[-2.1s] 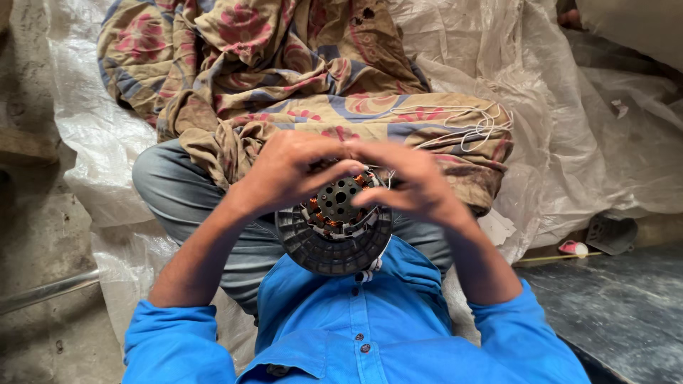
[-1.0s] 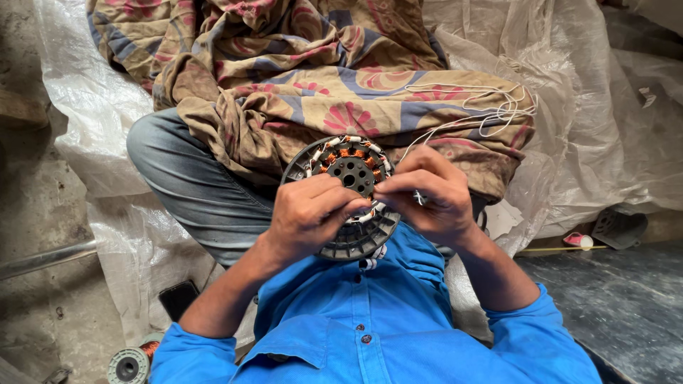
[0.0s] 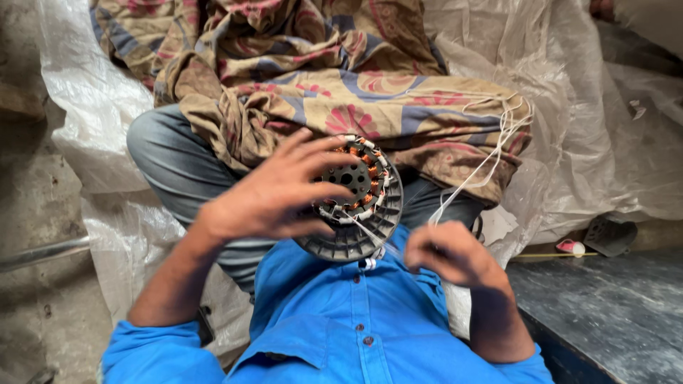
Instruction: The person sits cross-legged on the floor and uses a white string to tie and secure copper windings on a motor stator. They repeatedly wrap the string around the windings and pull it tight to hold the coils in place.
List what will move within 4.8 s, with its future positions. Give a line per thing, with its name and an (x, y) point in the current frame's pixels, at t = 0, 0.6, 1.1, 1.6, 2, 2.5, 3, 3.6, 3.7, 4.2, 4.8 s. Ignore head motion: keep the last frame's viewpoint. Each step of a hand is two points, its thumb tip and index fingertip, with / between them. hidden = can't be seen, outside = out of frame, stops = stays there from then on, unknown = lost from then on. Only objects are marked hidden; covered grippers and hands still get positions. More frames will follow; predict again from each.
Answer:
long white string: (482, 162) (480, 155) (481, 143) (476, 142) (479, 143) (479, 143) (481, 140) (453, 198) (455, 208) (446, 183) (408, 192)
left hand: (325, 234)/(347, 200) (380, 303)/(361, 282) (325, 208)/(317, 205) (326, 207)/(319, 204) (348, 222)/(345, 203) (349, 218)/(343, 207) (337, 246)/(330, 239) (330, 244)/(338, 247) (314, 238)/(323, 242) (302, 269)/(309, 271) (87, 361)/(178, 377)
right hand: (402, 252)/(404, 252) (392, 196)/(396, 189) (366, 197)/(361, 187) (355, 198)/(346, 193) (351, 194)/(341, 181) (352, 194)/(350, 182) (371, 205)/(371, 177) (336, 383)/(297, 366) outside/(320, 379) (365, 259)/(352, 248) (614, 83)/(643, 74)

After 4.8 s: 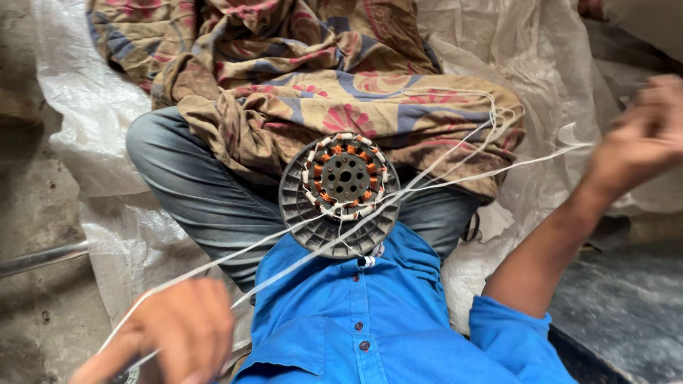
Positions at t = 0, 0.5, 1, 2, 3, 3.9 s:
long white string: (411, 190) (398, 187) (419, 219) (430, 182) (449, 190) (416, 200)
left hand: (91, 357)/(181, 374) (212, 250)/(241, 338) (242, 248)/(256, 308) (297, 233)/(323, 251) (284, 230)/(319, 233) (325, 254)/(346, 267)
right hand: (613, 84)/(640, 76) (340, 280)/(323, 243) (478, 289)/(461, 256) (547, 139)/(559, 129) (529, 279)/(522, 252) (422, 207)/(420, 196)

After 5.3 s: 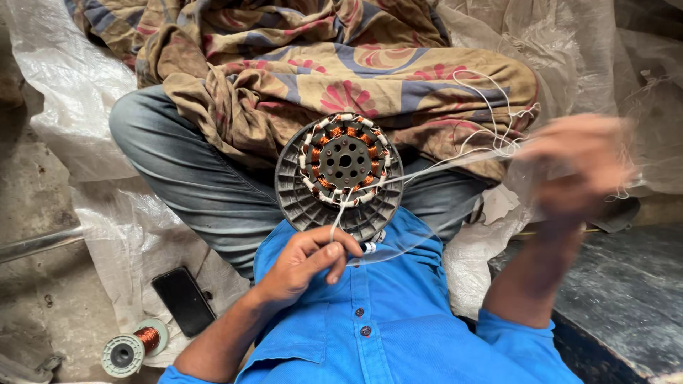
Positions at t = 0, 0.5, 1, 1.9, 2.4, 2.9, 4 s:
long white string: (427, 173) (398, 188) (422, 179) (400, 194) (416, 164) (433, 166) (439, 174)
left hand: (338, 248)/(357, 257) (335, 261)/(358, 268) (329, 279)/(354, 279) (335, 279)/(357, 275) (275, 354)/(330, 314) (335, 247)/(369, 260) (344, 211)/(339, 193)
right hand: (534, 157)/(529, 151) (393, 203)/(405, 178) (584, 111)/(593, 102) (407, 195)/(417, 176) (585, 76)/(584, 94) (406, 219)/(405, 202) (363, 219)/(366, 217)

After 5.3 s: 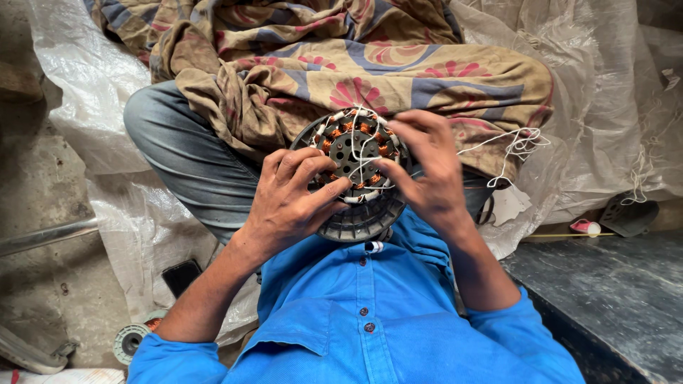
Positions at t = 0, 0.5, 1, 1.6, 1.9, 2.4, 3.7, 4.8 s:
long white string: (459, 153) (423, 235) (422, 178) (450, 199) (429, 223) (416, 208) (395, 228) (362, 228)
left hand: (343, 209)/(347, 182) (345, 207)/(346, 181) (350, 218)/(346, 189) (350, 211)/(344, 187) (351, 210)/(344, 184) (349, 208)/(342, 183) (338, 277)/(356, 251) (115, 246)/(91, 230)
right hand: (380, 164)/(393, 131) (442, 211)/(452, 192) (438, 193)/(448, 158) (400, 231)/(392, 216) (373, 283)/(352, 266) (331, 273)/(313, 260) (411, 175)/(427, 161) (676, 139)/(661, 156)

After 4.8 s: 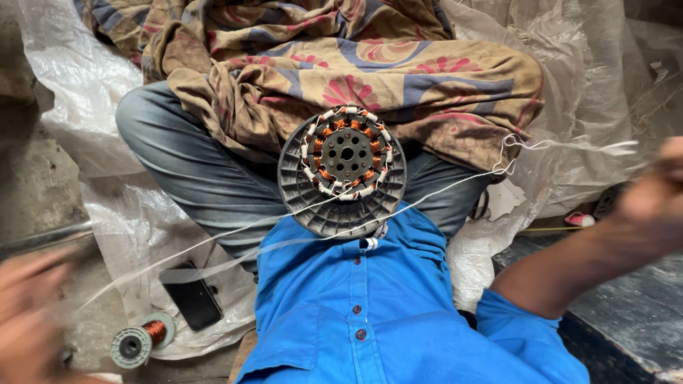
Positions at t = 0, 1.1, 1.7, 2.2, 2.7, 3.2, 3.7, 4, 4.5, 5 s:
long white string: (357, 226) (335, 237) (333, 224) (339, 222) (332, 227) (332, 226) (253, 237) (359, 230) (329, 248) (440, 199)
left hand: (109, 249)/(84, 233) (162, 321)/(158, 300) (143, 216)/(149, 213) (345, 240)/(341, 233) (336, 197)/(332, 186) (345, 206)/(334, 196) (362, 204)/(357, 192) (355, 224)/(354, 213) (377, 292)/(383, 281) (335, 280)/(350, 268)
right hand: (678, 129)/(662, 146) outside (401, 226)/(398, 216) (369, 227)/(370, 212) (380, 163)/(385, 158) (360, 163)/(363, 155) (355, 173)/(352, 154) (355, 282)/(332, 270) (380, 253)/(379, 235) (634, 186)/(561, 168)

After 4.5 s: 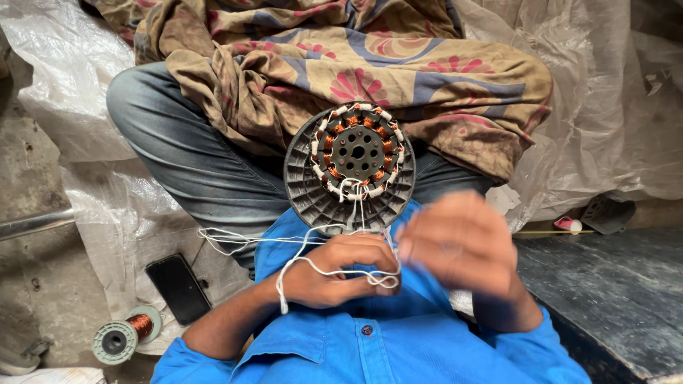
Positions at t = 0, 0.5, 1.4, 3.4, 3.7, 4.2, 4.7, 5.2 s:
long white string: (341, 245) (446, 200) (370, 220) (391, 184) (447, 166) (421, 172) (393, 183) (398, 176)
left hand: (386, 291)/(392, 281) (347, 279)/(360, 266) (296, 222)/(311, 227) (348, 187)/(344, 172) stops
right hand: (398, 254)/(399, 236) (640, 198)/(570, 177) (447, 216)/(456, 194) (409, 190)/(419, 184) (644, 126)/(655, 130) (507, 152)/(501, 159) (398, 188)/(410, 173) (448, 168)/(469, 143)

